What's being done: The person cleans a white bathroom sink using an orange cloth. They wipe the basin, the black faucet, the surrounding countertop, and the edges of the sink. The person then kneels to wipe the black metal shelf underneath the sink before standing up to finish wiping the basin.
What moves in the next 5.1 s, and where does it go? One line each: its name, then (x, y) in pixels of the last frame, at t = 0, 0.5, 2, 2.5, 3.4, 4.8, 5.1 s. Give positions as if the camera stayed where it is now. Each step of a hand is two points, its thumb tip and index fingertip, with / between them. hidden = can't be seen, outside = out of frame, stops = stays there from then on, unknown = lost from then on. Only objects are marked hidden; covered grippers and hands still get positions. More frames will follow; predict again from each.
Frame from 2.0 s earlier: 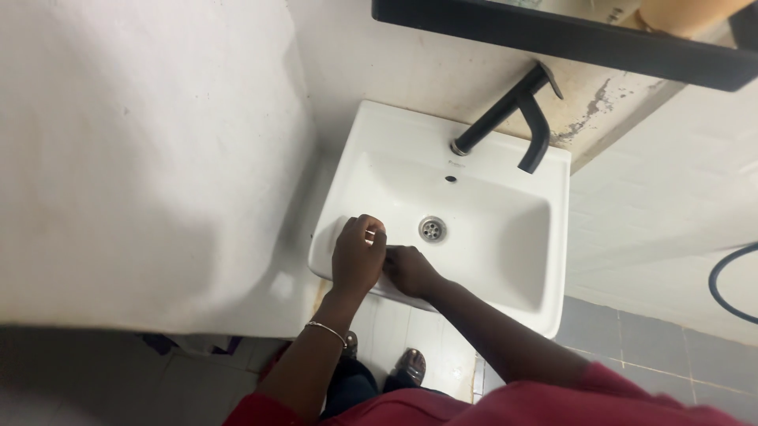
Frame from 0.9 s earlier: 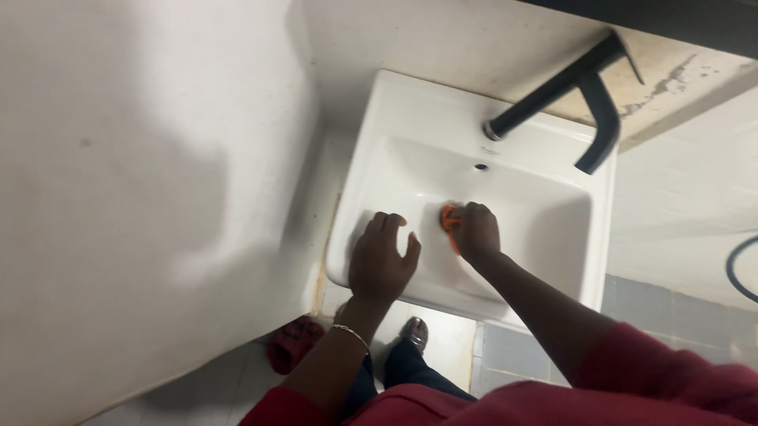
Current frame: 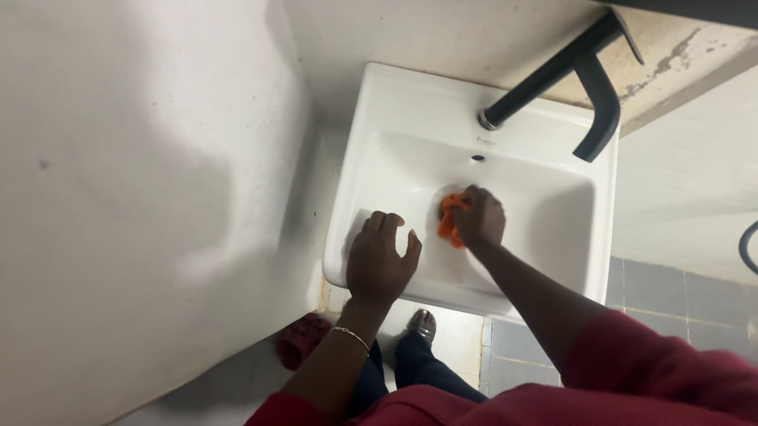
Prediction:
orange cloth: (451, 219) (487, 259) (452, 205) (470, 209) (458, 206) (451, 206) (445, 206)
right hand: (453, 210)/(460, 201) (489, 255)/(489, 244) (451, 200)/(452, 194) (477, 204)/(484, 199) (462, 202)/(475, 198) (454, 202)/(465, 211) (447, 203)/(459, 208)

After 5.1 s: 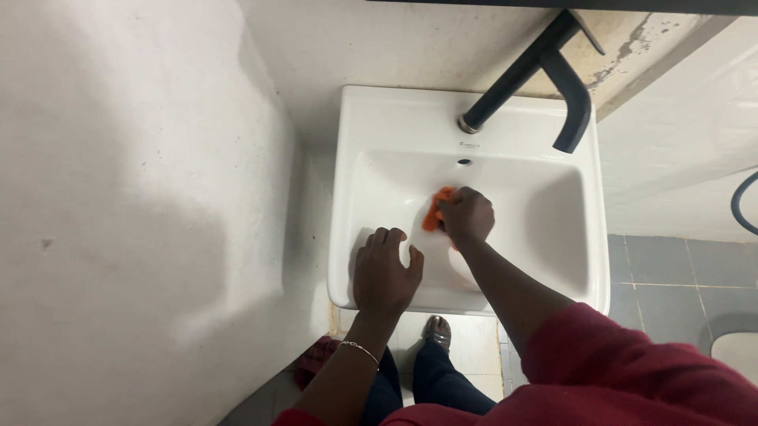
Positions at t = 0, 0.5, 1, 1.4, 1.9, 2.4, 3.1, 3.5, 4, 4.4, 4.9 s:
orange cloth: (438, 207) (454, 213) (470, 205) (409, 225) (390, 173) (387, 184) (462, 177) (454, 169) (460, 177) (458, 170) (497, 164)
left hand: (412, 248)/(403, 240) (411, 247)/(403, 242) (410, 247)/(403, 239) (401, 244)/(397, 230) (402, 241)/(395, 223) (405, 246)/(395, 225) (414, 249)/(401, 227) stops
right hand: (440, 204)/(452, 206) (456, 202)/(467, 201) (479, 197)/(496, 195) (414, 221)/(418, 216) (396, 168)/(408, 161) (391, 187)/(394, 172) (472, 175)/(485, 177) (472, 166)/(466, 171) (475, 172)/(482, 177) (486, 167)/(477, 171) (495, 169)/(513, 157)

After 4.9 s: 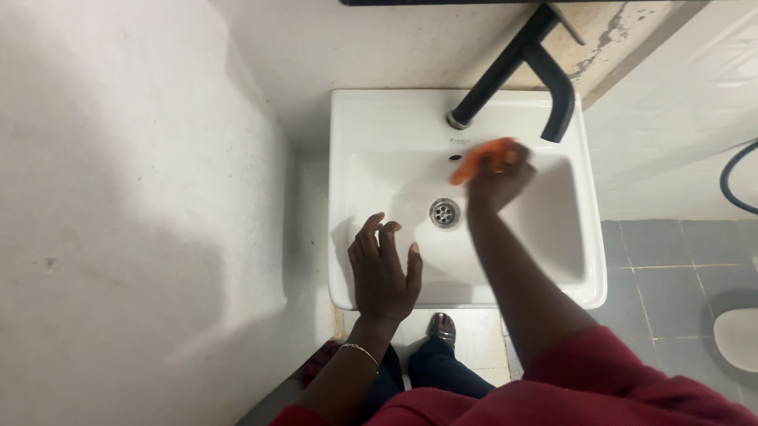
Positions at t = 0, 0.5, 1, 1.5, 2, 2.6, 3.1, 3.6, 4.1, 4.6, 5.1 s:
orange cloth: (484, 159) (555, 162) (586, 216) (561, 323) (514, 309) (413, 300) (435, 288) (587, 301) (574, 266) (586, 287) (560, 171)
left hand: (413, 247)/(396, 226) (409, 249)/(393, 228) (418, 251)/(399, 232) (442, 312)/(432, 300) (395, 340)/(386, 324) (345, 337)/(337, 319) (382, 327)/(378, 316) (507, 305)/(502, 288) (562, 286)/(558, 275) (598, 269)/(592, 259) (621, 246)/(608, 236)
right hand: (483, 164)/(500, 151) (577, 129)/(573, 118) (598, 211)/(600, 184) (569, 330)/(580, 318) (513, 307)/(555, 316) (406, 303)/(411, 312) (422, 283)/(412, 285) (593, 308)/(605, 310) (591, 254)/(565, 254) (590, 287)/(587, 266) (565, 165)/(557, 166)

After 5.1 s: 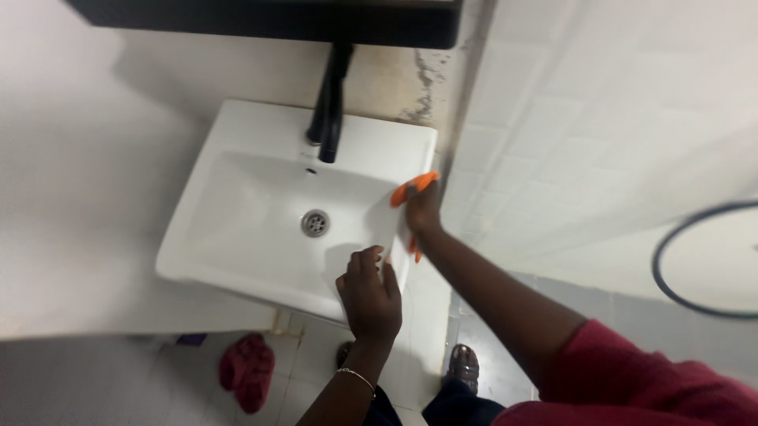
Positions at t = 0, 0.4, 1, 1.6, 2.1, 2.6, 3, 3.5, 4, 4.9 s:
orange cloth: (413, 191) (411, 199) (423, 142) (426, 150) (416, 194) (417, 252) (426, 193) (409, 289) (429, 221) (423, 228)
left hand: (387, 261)/(380, 249) (402, 254)/(394, 247) (408, 258)/(401, 249) (412, 256)/(403, 248) (401, 255)/(403, 248) (403, 258)/(400, 251) (417, 259)/(399, 251) stops
right hand: (413, 184)/(416, 185) (406, 199)/(412, 190) (424, 140)/(433, 133) (427, 139)/(424, 143) (411, 204)/(437, 172) (430, 252)/(402, 245) (425, 190)/(407, 191) (412, 293)/(393, 286) (436, 223)/(434, 210) (419, 223)/(418, 224)

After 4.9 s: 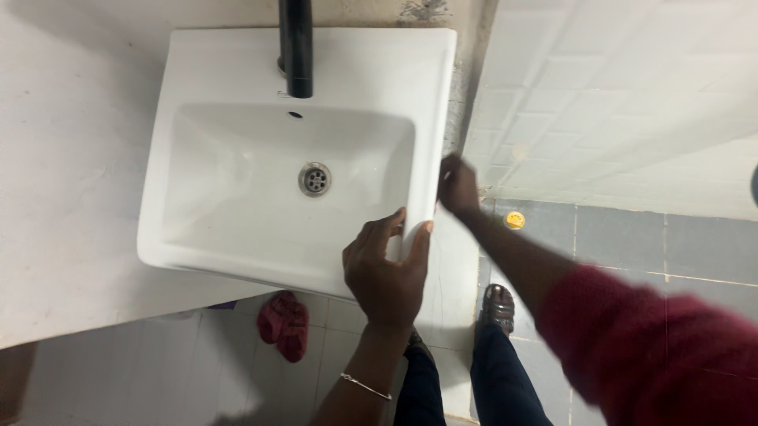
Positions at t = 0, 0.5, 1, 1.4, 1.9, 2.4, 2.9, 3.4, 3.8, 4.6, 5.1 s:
orange cloth: (445, 175) (435, 225) (432, 226) (446, 169) (424, 236) (425, 182) (425, 133) (417, 197) (440, 89) (437, 208) (428, 227)
left hand: (427, 227)/(404, 214) (426, 229)/(400, 211) (425, 228)/(399, 210) (432, 228)/(405, 207) (430, 227)/(439, 198) (469, 242)/(478, 223) (474, 231)/(461, 192) (473, 224)/(449, 190) (473, 222)/(448, 191) (473, 224)/(442, 202) (483, 228)/(442, 214)
right hand: (440, 170)/(439, 171) (430, 221)/(432, 214) (431, 229)/(431, 228) (441, 175)/(443, 175) (423, 244)/(433, 244) (436, 243)/(419, 232) (425, 130)/(437, 121) (426, 183)/(429, 186) (440, 89)/(444, 94) (429, 225)/(437, 225) (432, 259)/(441, 255)

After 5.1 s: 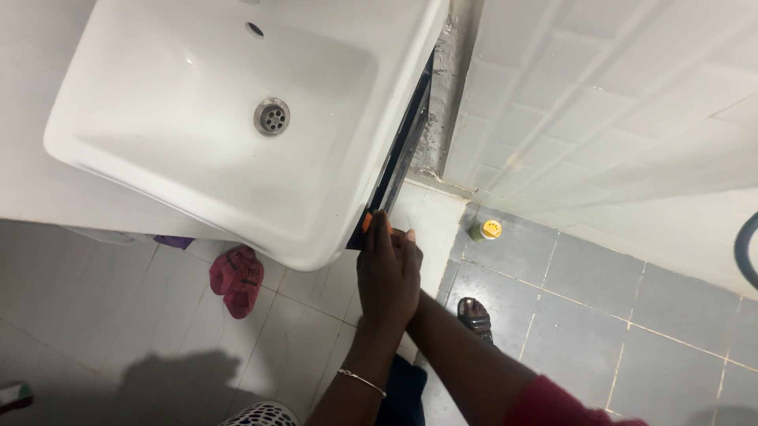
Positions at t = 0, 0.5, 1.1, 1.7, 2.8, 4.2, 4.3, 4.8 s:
orange cloth: (371, 224) (399, 184) (426, 148) (405, 191) (423, 155) (416, 177) (401, 215) (382, 245)
left hand: (412, 235)/(379, 209) (419, 234)/(383, 212) (417, 229)/(384, 211) (413, 227)/(383, 210) (407, 232)/(381, 213) (412, 235)/(384, 217) (411, 236)/(381, 215) (415, 256)/(392, 234)
right hand: (364, 257)/(376, 256) (379, 258)/(393, 255) (425, 133)/(435, 128) (404, 184)/(413, 181) (424, 154)/(429, 136) (410, 200)/(414, 201) (406, 234)/(409, 235) (385, 274)/(382, 276)

